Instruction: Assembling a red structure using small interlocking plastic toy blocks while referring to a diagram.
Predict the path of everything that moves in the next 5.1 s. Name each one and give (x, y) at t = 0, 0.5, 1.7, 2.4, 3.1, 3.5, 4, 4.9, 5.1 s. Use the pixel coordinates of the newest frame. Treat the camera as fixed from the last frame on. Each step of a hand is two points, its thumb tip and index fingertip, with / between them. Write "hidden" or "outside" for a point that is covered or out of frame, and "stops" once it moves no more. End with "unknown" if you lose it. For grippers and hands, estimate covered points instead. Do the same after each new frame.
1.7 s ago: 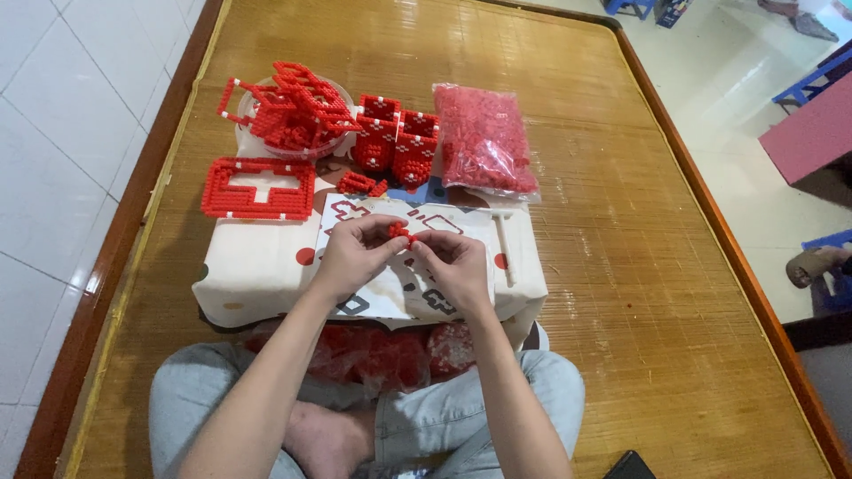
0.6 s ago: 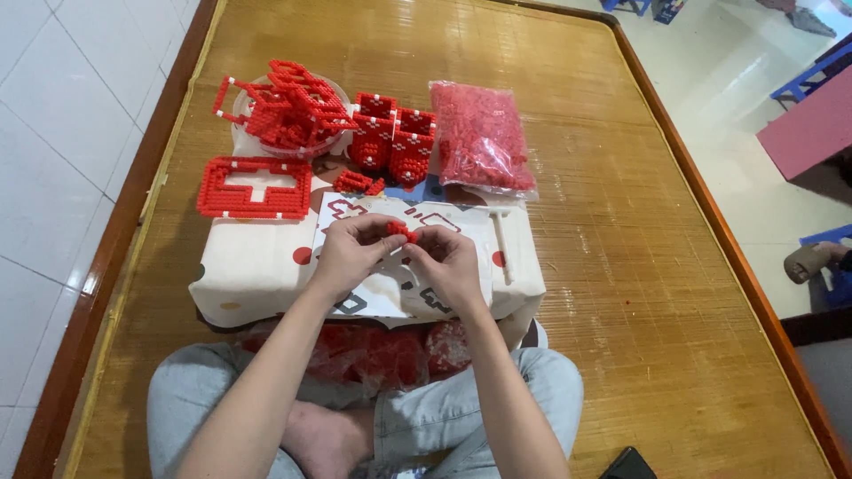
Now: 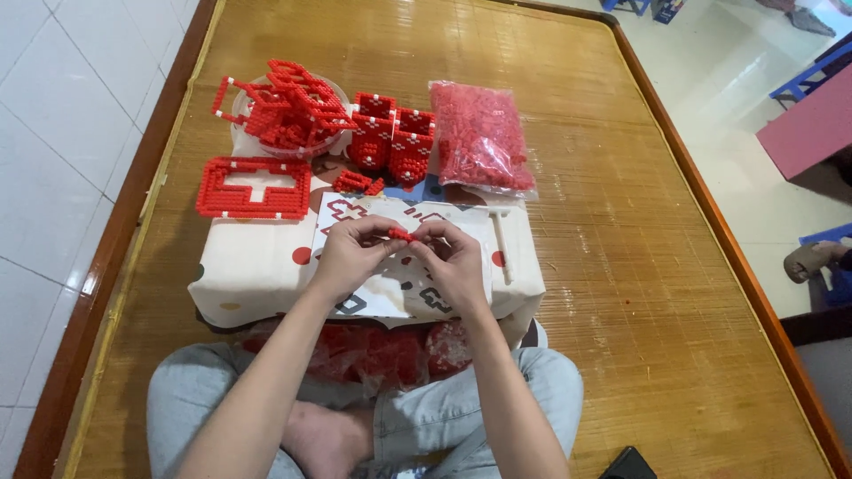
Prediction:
small white mallet: (502, 241) (502, 241) (502, 241) (506, 248) (510, 256) (439, 252) (436, 253) (437, 252) (444, 253)
right hand: (406, 241)/(409, 232) (405, 243)/(408, 238) (406, 239)/(410, 237) (452, 219)/(447, 209) (502, 251)/(507, 234) (446, 270)/(441, 245) stops

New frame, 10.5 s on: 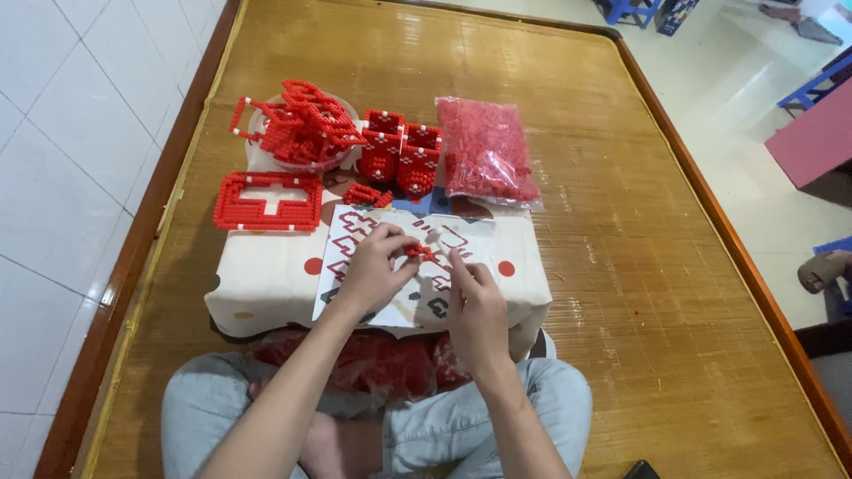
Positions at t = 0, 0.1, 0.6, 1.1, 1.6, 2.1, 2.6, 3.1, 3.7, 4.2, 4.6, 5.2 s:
small red block assembly: (419, 251) (418, 252) (419, 253) (419, 252) (419, 252) (418, 253) (419, 253) (418, 254) (411, 254) (405, 250) (402, 249) (394, 248)
small white mallet: (454, 258) (445, 262) (455, 260) (456, 261) (447, 259) (454, 258) (474, 255) (514, 258) (518, 266) (521, 269) (520, 271) (505, 252)
left hand: (419, 259)/(419, 245) (421, 261)/(420, 246) (420, 261)/(419, 245) (421, 259)/(418, 244) (420, 259)/(420, 245) (419, 258)/(418, 244) (420, 259)/(418, 244) (424, 264)/(417, 240) (419, 265)/(412, 248) (411, 257)/(408, 245) (410, 258)/(403, 247) (404, 255)/(396, 245)
right hand: (452, 279)/(450, 249) (452, 283)/(445, 256) (457, 283)/(454, 255) (460, 286)/(456, 259) (453, 281)/(450, 252) (455, 281)/(455, 258) (472, 277)/(474, 257) (516, 260)/(520, 253) (523, 289)/(538, 276) (495, 311)/(486, 312) (530, 297)/(537, 286) (428, 378)/(421, 369)

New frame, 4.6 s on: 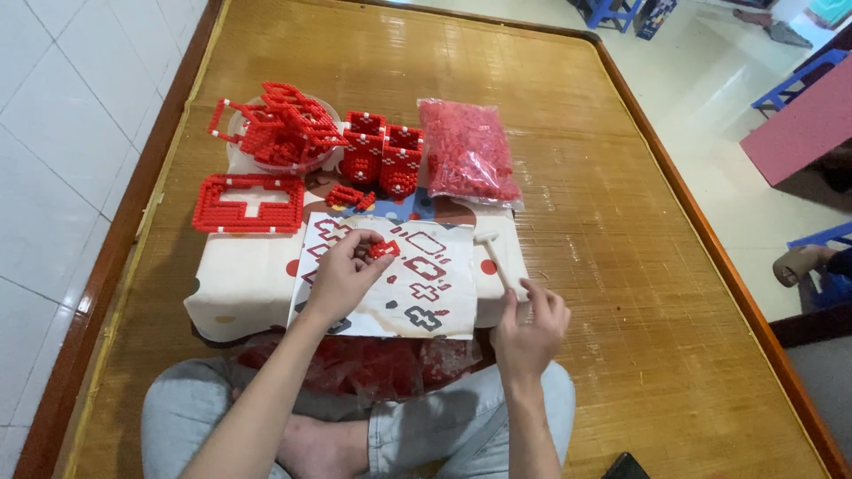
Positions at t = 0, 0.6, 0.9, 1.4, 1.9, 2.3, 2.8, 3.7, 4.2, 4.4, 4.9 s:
small white mallet: (501, 267) (485, 250) stops
tiny red block piece: hidden hidden hidden hidden hidden hidden hidden hidden (362, 392) (398, 317) (391, 238)
right hand: (511, 293)/(518, 282) (413, 376)/(405, 367) (394, 388)/(393, 392) (402, 389)/(397, 396) (401, 391)/(397, 395) (402, 387)/(395, 395) (404, 389)/(397, 395) (398, 382)/(395, 383) (355, 393)/(366, 388) (397, 311)/(413, 311) (384, 241)/(392, 229)

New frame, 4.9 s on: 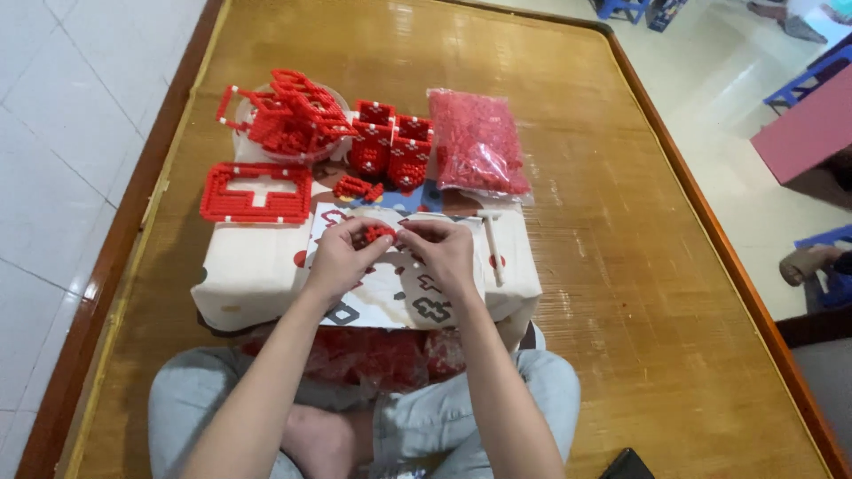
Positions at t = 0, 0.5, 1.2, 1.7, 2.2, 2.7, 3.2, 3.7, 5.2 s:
small red block assembly: (379, 234) (380, 234) (382, 236) (382, 236) (382, 237) (382, 237) (383, 239) (383, 237) (398, 241)
left hand: (392, 243)/(391, 227) (393, 243)/(391, 229) (393, 243)/(392, 229) (393, 245)/(392, 230) (393, 246)/(392, 231) (394, 247)/(391, 232) (396, 250)/(391, 236) (397, 242)/(393, 230) (410, 267)/(394, 231)
right hand: (392, 234)/(401, 222) (401, 241)/(401, 222) (404, 241)/(403, 229) (405, 241)/(403, 230) (404, 242)/(404, 230) (402, 244)/(403, 231) (401, 246)/(402, 233) (403, 242)/(400, 229) (476, 227)/(485, 218)

